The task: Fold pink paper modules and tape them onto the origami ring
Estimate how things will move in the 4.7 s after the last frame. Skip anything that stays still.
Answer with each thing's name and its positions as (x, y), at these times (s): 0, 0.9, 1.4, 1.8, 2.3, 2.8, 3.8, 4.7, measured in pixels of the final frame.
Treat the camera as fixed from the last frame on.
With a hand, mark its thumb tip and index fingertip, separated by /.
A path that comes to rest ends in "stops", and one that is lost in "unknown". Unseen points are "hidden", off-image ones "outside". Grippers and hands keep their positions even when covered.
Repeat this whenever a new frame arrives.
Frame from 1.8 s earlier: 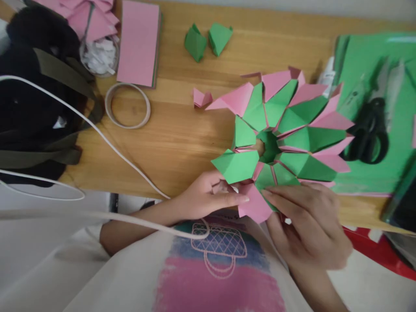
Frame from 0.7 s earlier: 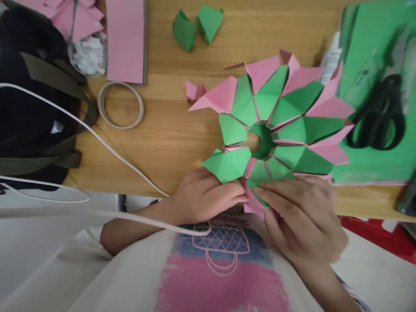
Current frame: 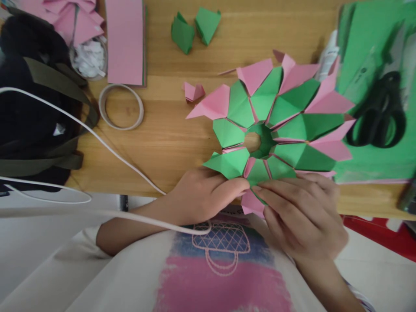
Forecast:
pink and green origami ring: (266, 139) (266, 138) (266, 136) (266, 137) (265, 138) (265, 138) (266, 138) (272, 129)
left hand: (241, 189)/(246, 187) (232, 185)/(238, 188) (233, 198)/(243, 185) (233, 199)/(244, 191) (232, 202)/(242, 194) (232, 197)/(239, 189) unknown
right hand: (263, 195)/(256, 192) (261, 195)/(254, 194) (265, 194)/(258, 193) (262, 194)/(258, 192) (260, 193)/(250, 187) (257, 191)/(246, 185) (270, 194)/(262, 188) (268, 164)/(254, 170)

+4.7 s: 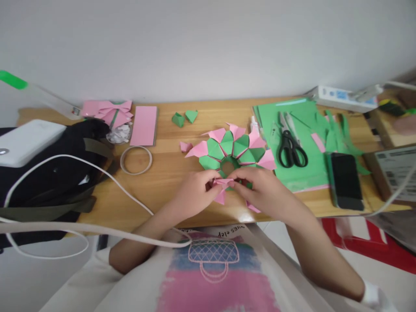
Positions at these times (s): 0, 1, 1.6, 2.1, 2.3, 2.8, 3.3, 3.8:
left hand: (224, 184)/(220, 190) (214, 187)/(224, 185) (213, 191)/(216, 189) (215, 197)/(224, 191) (216, 197)/(224, 194) (218, 200)/(226, 201) (221, 198)/(220, 198) (220, 197)/(222, 200)
right hand: (233, 182)/(227, 187) (240, 195)/(228, 197) (229, 200)/(223, 198) (229, 203)/(221, 197) (230, 202)/(220, 197) (234, 203)/(229, 200) (239, 203)/(234, 206) (236, 205)/(228, 200)

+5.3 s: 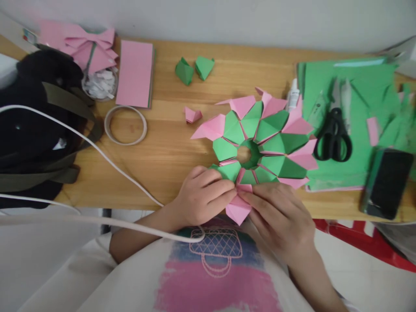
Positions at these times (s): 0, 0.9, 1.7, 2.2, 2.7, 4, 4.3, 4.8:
pink and green origami ring: (254, 152) (257, 150) (242, 154) (237, 148) (228, 150) (246, 175) stops
left hand: (234, 191)/(237, 193) (229, 179)/(232, 173) (231, 183)/(235, 177) (141, 182)/(154, 180) (135, 144)/(142, 150) unknown
right hand: (251, 200)/(241, 195) (264, 200)/(253, 195) (265, 198)/(263, 193) (250, 188)/(244, 183) (238, 192)/(229, 190) (335, 136)/(346, 135) (326, 139)/(330, 140) unknown

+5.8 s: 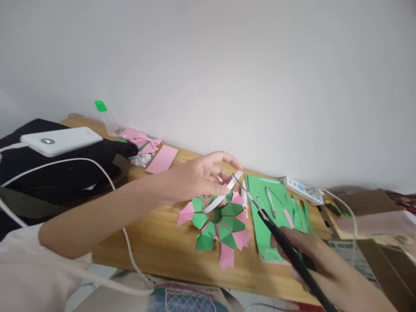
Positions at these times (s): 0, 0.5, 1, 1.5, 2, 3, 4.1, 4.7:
pink and green origami ring: (216, 219) (216, 219) (216, 219) (216, 219) (216, 219) (216, 219) (219, 211) (222, 213)
roll of tape: (221, 193) (222, 198) (222, 201) (157, 178) (150, 184) stops
black-handled scissors: (273, 230) (281, 230) (274, 222) (271, 218) (264, 217) stops
small white piece of tape: hidden hidden (242, 188) (217, 200) (201, 208) (217, 232) hidden hidden
left hand: (232, 193)/(241, 173) (231, 197)/(244, 180) (230, 200)/(237, 186) (162, 185)/(167, 176) (196, 209)/(198, 207) (211, 227)/(224, 224) (214, 239)/(211, 243) (222, 244)/(222, 248)
right hand: (285, 263)/(270, 234) (294, 263)/(286, 255) unknown

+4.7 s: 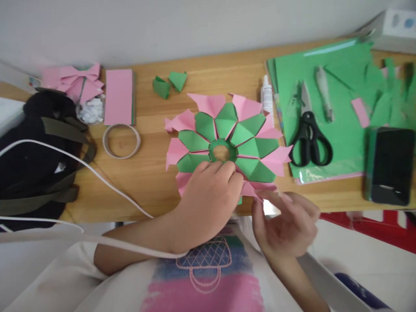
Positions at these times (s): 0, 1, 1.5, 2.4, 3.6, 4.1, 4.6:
small white piece of tape: hidden (272, 195) (268, 180) (259, 186) (263, 177) (256, 182) (254, 184)
left hand: (233, 186)/(234, 190) (238, 184)/(242, 189) (238, 183)/(238, 190) (237, 197)/(237, 205) (239, 195)/(241, 198) (235, 193)/(236, 202) (245, 195)/(234, 199)
right hand: (258, 199)/(285, 191) (255, 202)/(281, 194) (253, 195)/(275, 176) (246, 194)/(260, 184) (245, 194)/(266, 175) (247, 194)/(255, 183) (246, 194)/(250, 187)

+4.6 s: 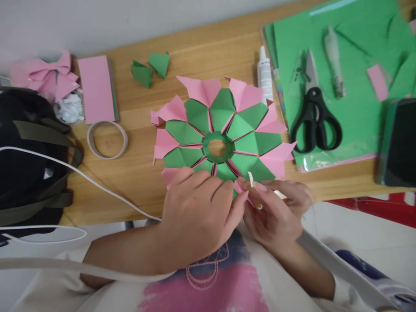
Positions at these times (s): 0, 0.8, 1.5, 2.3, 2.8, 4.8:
small white piece of tape: (251, 179) (250, 177) (257, 178) (261, 178) (265, 186) (266, 184)
left hand: (241, 191)/(230, 195) (233, 202)/(237, 195) (240, 206)/(243, 199) (237, 205)/(242, 195) (240, 204)/(247, 196) (244, 210)/(254, 198)
right hand: (243, 189)/(246, 182) (244, 190)/(248, 183) (249, 191)/(253, 186) (248, 190)/(258, 183) (252, 192)/(270, 182) (252, 195)/(261, 191)

